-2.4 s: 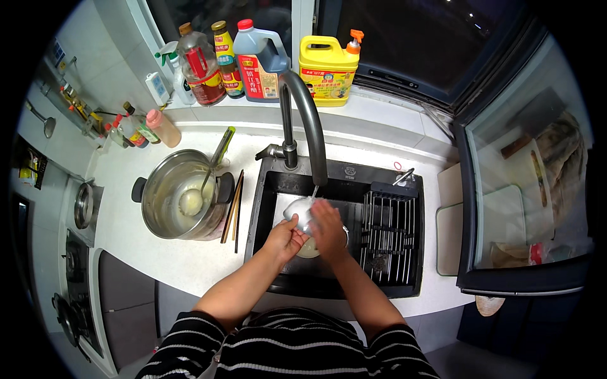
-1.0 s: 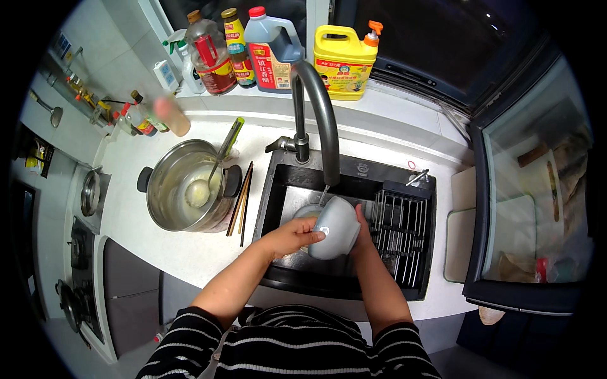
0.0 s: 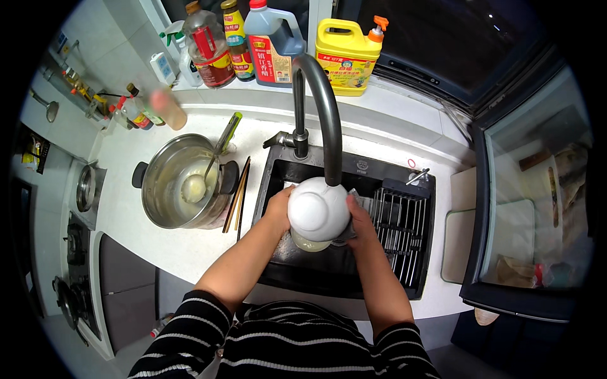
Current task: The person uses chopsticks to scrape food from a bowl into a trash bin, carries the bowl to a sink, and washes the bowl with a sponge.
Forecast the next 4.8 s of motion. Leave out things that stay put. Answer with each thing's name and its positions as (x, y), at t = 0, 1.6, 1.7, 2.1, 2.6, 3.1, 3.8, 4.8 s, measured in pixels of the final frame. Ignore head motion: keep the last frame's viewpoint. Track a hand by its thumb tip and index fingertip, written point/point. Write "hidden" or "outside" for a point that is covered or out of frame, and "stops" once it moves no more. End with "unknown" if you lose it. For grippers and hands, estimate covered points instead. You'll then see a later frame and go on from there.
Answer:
white ceramic bowl: (318, 209) (315, 212) (313, 212) (312, 219) (311, 218) (314, 222) (315, 201) (326, 209)
gray scouring cloth: (348, 227) (299, 235) (310, 236) (294, 234) (299, 232) (315, 219) (341, 197) (327, 199)
left hand: (293, 182)/(306, 188) (295, 217)/(297, 202) (294, 215)/(298, 201) (293, 222)/(295, 214) (292, 221)/(293, 211) (298, 199)/(314, 200) (305, 199)/(309, 196) (310, 212)/(316, 207)
right hand: (352, 195)/(334, 197) (293, 245)/(297, 234) (306, 244)/(305, 233) (291, 244)/(294, 235) (294, 247)/(295, 236) (328, 249)/(331, 240) (341, 203)/(339, 191) (354, 191)/(335, 190)

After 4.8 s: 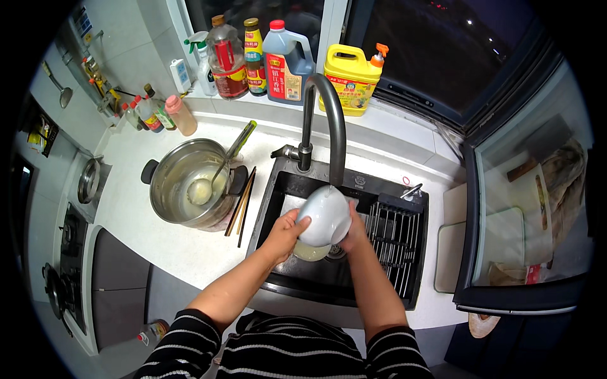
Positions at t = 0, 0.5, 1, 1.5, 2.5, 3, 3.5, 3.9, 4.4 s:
white ceramic bowl: (323, 216) (304, 223) (251, 249) (222, 258) stops
white ceramic bowl: (311, 244) (311, 244) (311, 244) (302, 235) (310, 224) (306, 224) (309, 221) (310, 227) (309, 229)
gray scouring cloth: (324, 207) (317, 208) (317, 236) hidden hidden hidden (292, 247) (293, 246) (300, 233)
left hand: (309, 217)/(314, 213) (298, 210)/(302, 210) (263, 281)/(263, 275) (240, 283)/(241, 277) (301, 234)/(298, 223) (290, 229)/(288, 219) (293, 230)/(292, 217) (292, 232)/(289, 221) (289, 204)/(303, 212)
right hand: (349, 202)/(332, 200) (311, 220)/(313, 205) (316, 240)/(321, 237) (310, 259)/(311, 257) (300, 257)/(299, 245) (293, 254)/(296, 245) (298, 253)/(301, 247) (293, 258)/(296, 252) (317, 244)/(320, 238)

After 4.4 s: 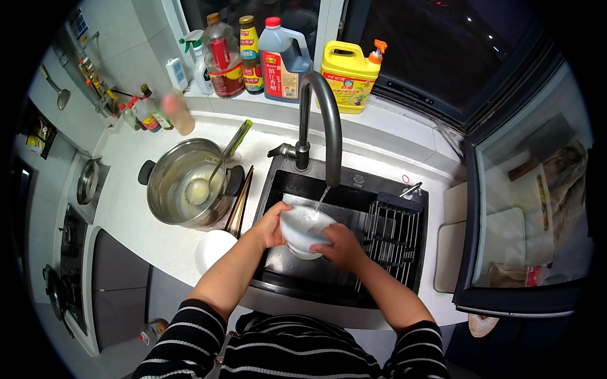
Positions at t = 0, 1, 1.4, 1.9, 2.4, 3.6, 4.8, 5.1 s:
white ceramic bowl: (307, 231) (309, 233) (310, 226) (312, 224) (313, 218) (318, 201) (317, 215) (315, 214)
gray scouring cloth: (300, 234) (316, 205) (311, 198) (341, 211) (340, 204) (333, 231) (339, 195) (334, 198)
left hand: (289, 204)/(304, 211) (290, 210)/(298, 226) (286, 206)/(299, 222) (277, 202)/(298, 206) (291, 191)/(309, 197) (324, 209)/(292, 196) (312, 240)/(313, 228) (312, 238)/(310, 230)
right hand: (317, 245)/(319, 239) (321, 218)/(323, 205) (310, 210)/(316, 192) (336, 207)/(326, 210) (329, 199)/(320, 201) (351, 203)/(333, 199) (332, 206)/(332, 191) (327, 211)/(327, 191)

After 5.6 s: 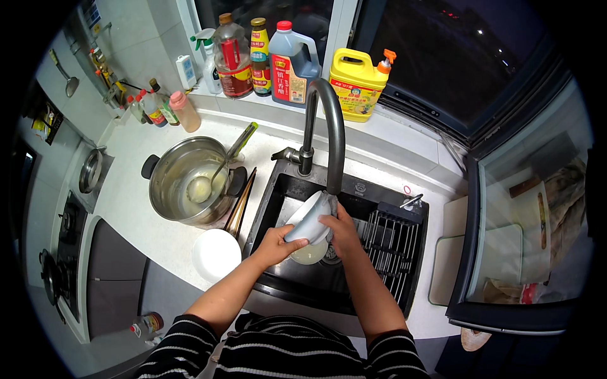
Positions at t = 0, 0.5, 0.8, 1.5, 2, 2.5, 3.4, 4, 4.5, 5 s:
white ceramic bowl: (310, 220) (310, 222) (311, 237) (312, 235) (302, 217) (311, 230) (307, 229) (302, 219) (309, 223) (317, 224)
gray scouring cloth: (329, 205) (328, 203) (330, 204) (336, 205) (317, 205) (334, 202) (335, 209) (327, 206) (338, 234) (355, 221)
left hand: (307, 241)/(306, 235) (304, 242)/(306, 234) (296, 244)/(300, 238) (295, 230)/(300, 228) (302, 223)/(304, 220) (295, 240)/(300, 232) (292, 194)/(297, 209) (286, 211)/(299, 205) (283, 203)/(298, 204) (304, 201)/(302, 202)
right hand: (322, 218)/(322, 198) (321, 217)/(325, 195) (326, 230)/(317, 211) (334, 213)/(326, 205) (315, 228)/(318, 206) (334, 206)/(326, 200) (321, 212)/(324, 218) (322, 216)/(327, 203) (343, 209)/(324, 208) (348, 213)/(334, 211)

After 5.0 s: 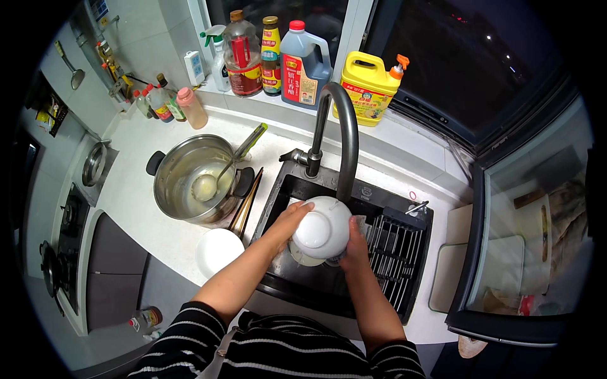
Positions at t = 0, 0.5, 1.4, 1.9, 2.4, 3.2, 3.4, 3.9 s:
white ceramic bowl: (322, 227) (315, 218) (307, 228) (305, 226) (296, 211) (312, 242) (311, 243) (305, 227)
gray scouring cloth: (359, 226) (342, 227) (311, 242) (311, 237) (344, 236) (335, 224) (335, 229) (334, 238)
left hand: (309, 204)/(307, 204) (293, 214)/(303, 212) (290, 236)/(292, 210) (286, 235)/(286, 206) (283, 228)/(272, 201) (298, 244)/(294, 227) (301, 247)/(295, 229) (290, 244)/(283, 213)
right hand: (353, 217)/(338, 215) (319, 229)/(322, 226) (311, 255)/(305, 241) (312, 249)/(304, 234) (336, 237)/(337, 233) (322, 225)/(333, 227) (320, 221)/(331, 223) (316, 235)/(321, 235)

